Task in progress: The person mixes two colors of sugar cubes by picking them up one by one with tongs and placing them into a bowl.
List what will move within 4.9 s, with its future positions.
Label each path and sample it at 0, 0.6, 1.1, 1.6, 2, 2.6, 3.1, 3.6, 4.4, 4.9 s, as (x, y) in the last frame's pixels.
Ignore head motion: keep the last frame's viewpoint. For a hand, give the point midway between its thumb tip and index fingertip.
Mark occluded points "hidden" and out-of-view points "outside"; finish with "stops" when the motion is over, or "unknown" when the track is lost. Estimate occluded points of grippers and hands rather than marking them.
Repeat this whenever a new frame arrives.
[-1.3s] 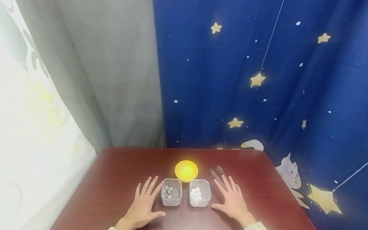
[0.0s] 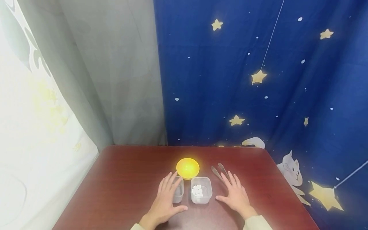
left hand: (181, 193) (191, 191) (196, 194) (199, 194) (201, 195) (201, 198) (200, 195) (196, 191) stops
right hand: (216, 186) (218, 184) (219, 184) (221, 183) (222, 183) (224, 183) stops

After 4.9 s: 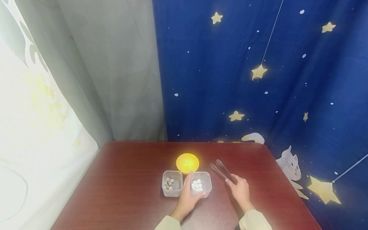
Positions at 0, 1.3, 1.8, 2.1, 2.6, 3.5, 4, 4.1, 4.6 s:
metal tongs: (224, 172) (225, 169) (223, 169) (222, 171) (220, 176) (215, 181) (215, 179) (215, 179) (211, 182)
right hand: (226, 178) (228, 174) (227, 174) (226, 175) (224, 180) (219, 183) (219, 180) (219, 181) (214, 183)

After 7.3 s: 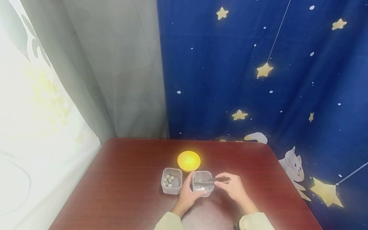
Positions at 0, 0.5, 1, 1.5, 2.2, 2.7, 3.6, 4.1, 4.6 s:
metal tongs: (212, 181) (211, 182) (210, 183) (211, 183) (215, 179) (218, 174) (217, 163) (216, 162) (216, 165)
white sugar cube: hidden hidden hidden (192, 189) (191, 185) (191, 177) (190, 162) (179, 171) (179, 171)
right hand: (212, 181) (211, 182) (210, 184) (211, 184) (217, 180) (220, 175) (220, 165) (218, 163) (218, 167)

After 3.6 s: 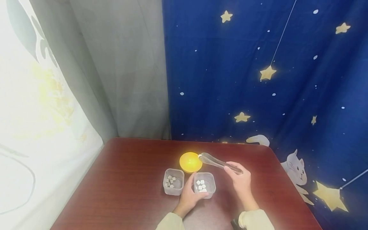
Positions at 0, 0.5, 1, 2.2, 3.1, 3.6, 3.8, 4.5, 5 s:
metal tongs: (220, 164) (219, 162) (219, 166) (216, 180) (214, 182) (214, 182) (213, 182) (216, 181) (218, 179)
white sugar cube: (200, 155) (191, 165) stops
right hand: (223, 166) (221, 164) (221, 168) (218, 180) (215, 183) (214, 182) (214, 181) (217, 182) (220, 180)

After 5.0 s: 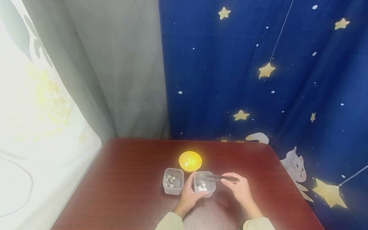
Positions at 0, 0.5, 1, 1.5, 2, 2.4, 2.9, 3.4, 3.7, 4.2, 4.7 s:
metal tongs: (217, 178) (219, 176) (220, 172) (220, 168) (219, 163) (217, 161) (220, 166) (220, 169) (220, 171) (217, 176) (214, 180)
white sugar cube: (199, 178) (200, 173) (202, 167) (201, 160) (200, 156) (192, 164) stops
right hand: (219, 179) (221, 177) (222, 175) (222, 170) (221, 165) (219, 163) (222, 168) (221, 170) (222, 173) (219, 177) (215, 180)

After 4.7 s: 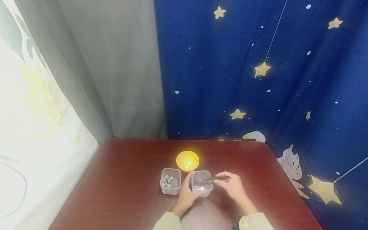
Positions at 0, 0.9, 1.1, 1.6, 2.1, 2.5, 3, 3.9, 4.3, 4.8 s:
metal tongs: (212, 180) (211, 180) (213, 179) (215, 175) (217, 172) (217, 167) (213, 164) (214, 168) (216, 171) (218, 176)
white sugar cube: hidden hidden (196, 181) (197, 174) (199, 167) (199, 163) (196, 158) (186, 162) stops
right hand: (212, 180) (213, 180) (215, 179) (218, 175) (219, 172) (219, 168) (214, 165) (216, 169) (218, 173) (220, 177)

